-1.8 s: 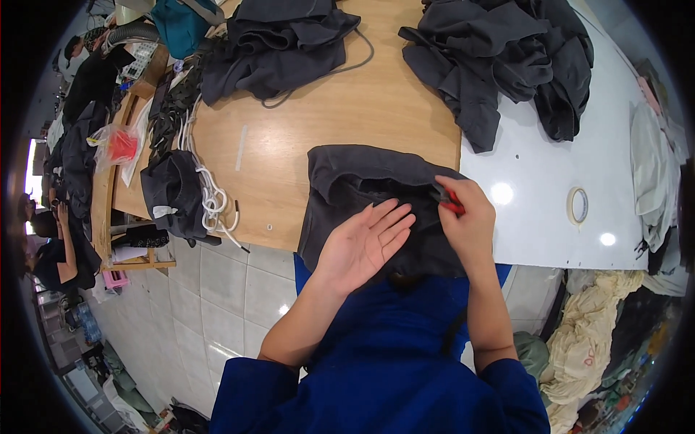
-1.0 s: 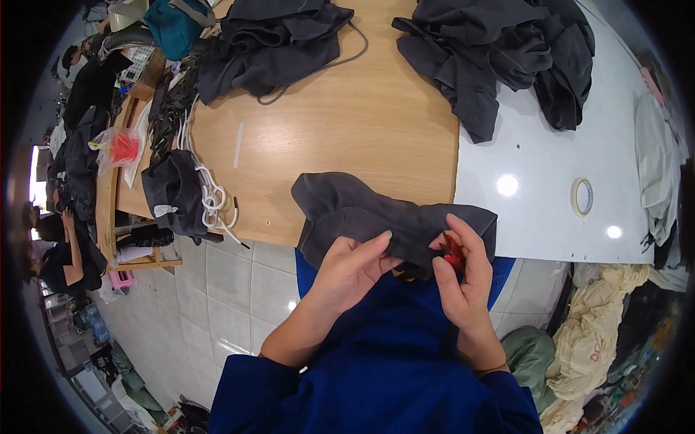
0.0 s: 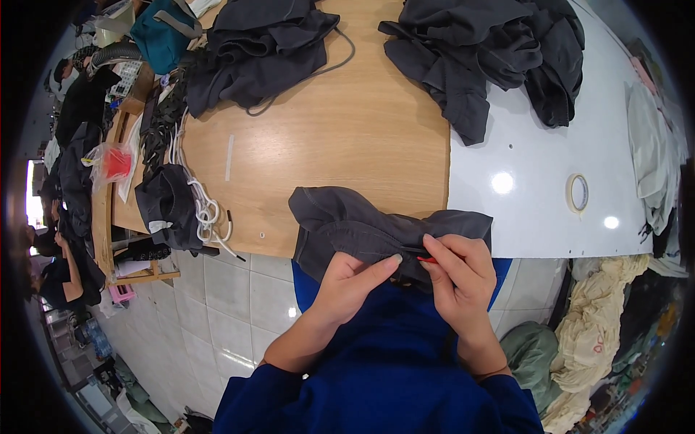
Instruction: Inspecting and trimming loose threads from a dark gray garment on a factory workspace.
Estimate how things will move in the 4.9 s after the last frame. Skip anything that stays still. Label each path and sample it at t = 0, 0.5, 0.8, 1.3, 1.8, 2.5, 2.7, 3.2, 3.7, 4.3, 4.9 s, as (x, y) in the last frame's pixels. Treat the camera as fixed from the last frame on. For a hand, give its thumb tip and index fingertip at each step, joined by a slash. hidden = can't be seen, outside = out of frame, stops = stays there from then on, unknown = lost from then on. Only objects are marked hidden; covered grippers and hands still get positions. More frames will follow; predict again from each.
red-handled thread snips: (427, 259) (428, 259) (428, 259) (427, 259) (426, 263) (426, 263) (426, 263) (427, 271) (439, 267) stops
right hand: (427, 262)/(429, 240) (432, 264)/(433, 243) (431, 263)/(431, 241) (432, 264)/(431, 244) (430, 271)/(431, 248) (429, 270)/(429, 249) (430, 269)/(428, 249) (429, 275)/(429, 256) (438, 275)/(441, 253) (440, 274)/(449, 248) (438, 269)/(446, 249)

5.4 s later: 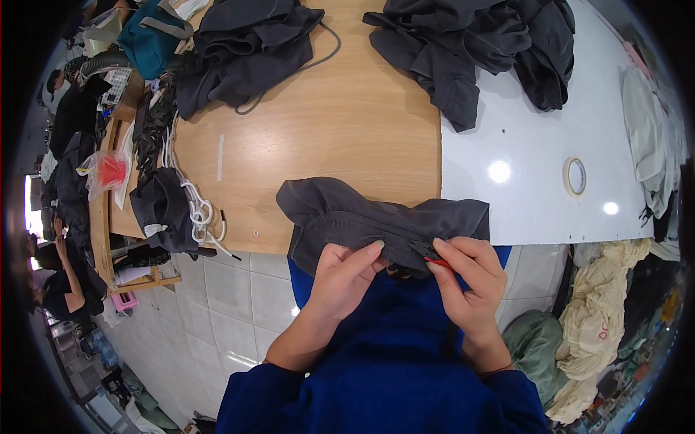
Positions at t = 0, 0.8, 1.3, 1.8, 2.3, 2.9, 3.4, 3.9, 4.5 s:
red-handled thread snips: (437, 258) (435, 262) (445, 268) (436, 272) (435, 272) (434, 284) (433, 295) (415, 324) (424, 317)
left hand: (372, 243)/(387, 224) (375, 249)/(389, 233) (378, 252)/(390, 233) (381, 255)/(393, 235) (384, 256)/(393, 234) (385, 256)/(396, 235) (385, 255)/(397, 240) (374, 254)/(395, 252) (380, 251)/(398, 258)

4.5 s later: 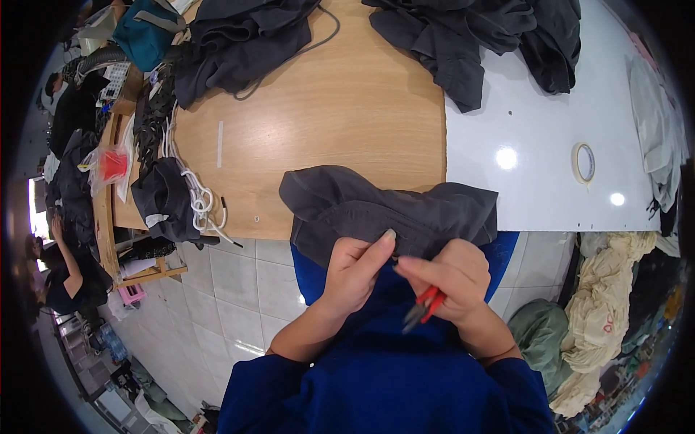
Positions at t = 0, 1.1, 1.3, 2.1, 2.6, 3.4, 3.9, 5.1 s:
red-handled thread snips: (427, 304) (440, 247) (441, 248) (437, 256) (430, 313) (437, 250) (439, 254) (442, 249)
left hand: (381, 234)/(400, 241) (388, 238)/(401, 221) (386, 239)/(400, 221) (392, 231)/(401, 219) (380, 233)/(392, 214) (386, 231)/(397, 213) (385, 233)/(397, 214) (380, 238)/(396, 222)
right hand: (405, 275)/(405, 262) (433, 257)/(437, 219) (436, 256)/(438, 219) (420, 270)/(423, 227) (409, 295)/(407, 293) (427, 259)/(435, 231) stops

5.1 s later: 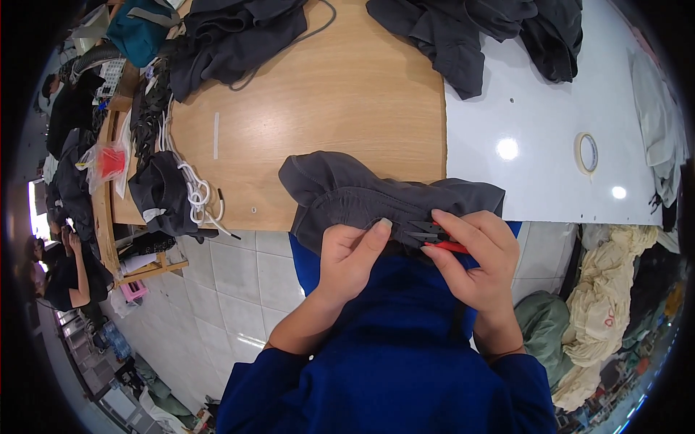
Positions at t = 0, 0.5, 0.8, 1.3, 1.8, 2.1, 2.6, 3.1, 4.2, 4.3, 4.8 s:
red-handled thread snips: (444, 240) (445, 239) (442, 235) (438, 244) (457, 261) (425, 324) (419, 313) (449, 246) (448, 246) (448, 246) (463, 296)
left hand: (380, 228)/(396, 211) (386, 224)/(403, 211) (386, 225)/(402, 212) (383, 233)/(396, 213) (389, 229)/(402, 225) (385, 221)/(398, 228) (374, 224)/(382, 256) (383, 231)/(395, 208) (396, 232)/(406, 216) (397, 233)/(407, 217) (395, 234)/(396, 260)
right hand: (430, 249)/(440, 217) (426, 249)/(437, 213) (422, 248)/(434, 211) (422, 254)/(434, 222) (418, 266)/(435, 227) (403, 300)/(401, 293) (404, 288)/(397, 277) (431, 267)/(448, 220) (438, 257)/(447, 223) (438, 258)/(447, 223) (419, 272)/(432, 260)

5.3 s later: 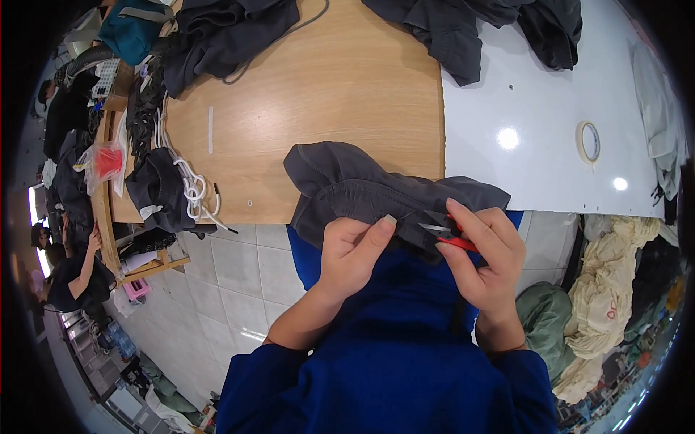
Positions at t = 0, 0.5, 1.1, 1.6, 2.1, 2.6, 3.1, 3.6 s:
red-handled thread snips: (454, 237) (451, 241) (467, 244) (485, 250) (453, 242) (452, 249) stops
left hand: (388, 219)/(404, 217) (390, 220)/(403, 218) (396, 227)/(405, 219) (403, 228)/(415, 221) (382, 216)/(405, 198) (390, 219)/(410, 203) (394, 222)/(410, 208) (395, 224)/(411, 209)
right hand: (440, 247)/(452, 206) (443, 247)/(451, 213) (437, 253)/(456, 212) (440, 244)/(447, 240) (433, 260)/(447, 216) (441, 256)/(452, 224) stops

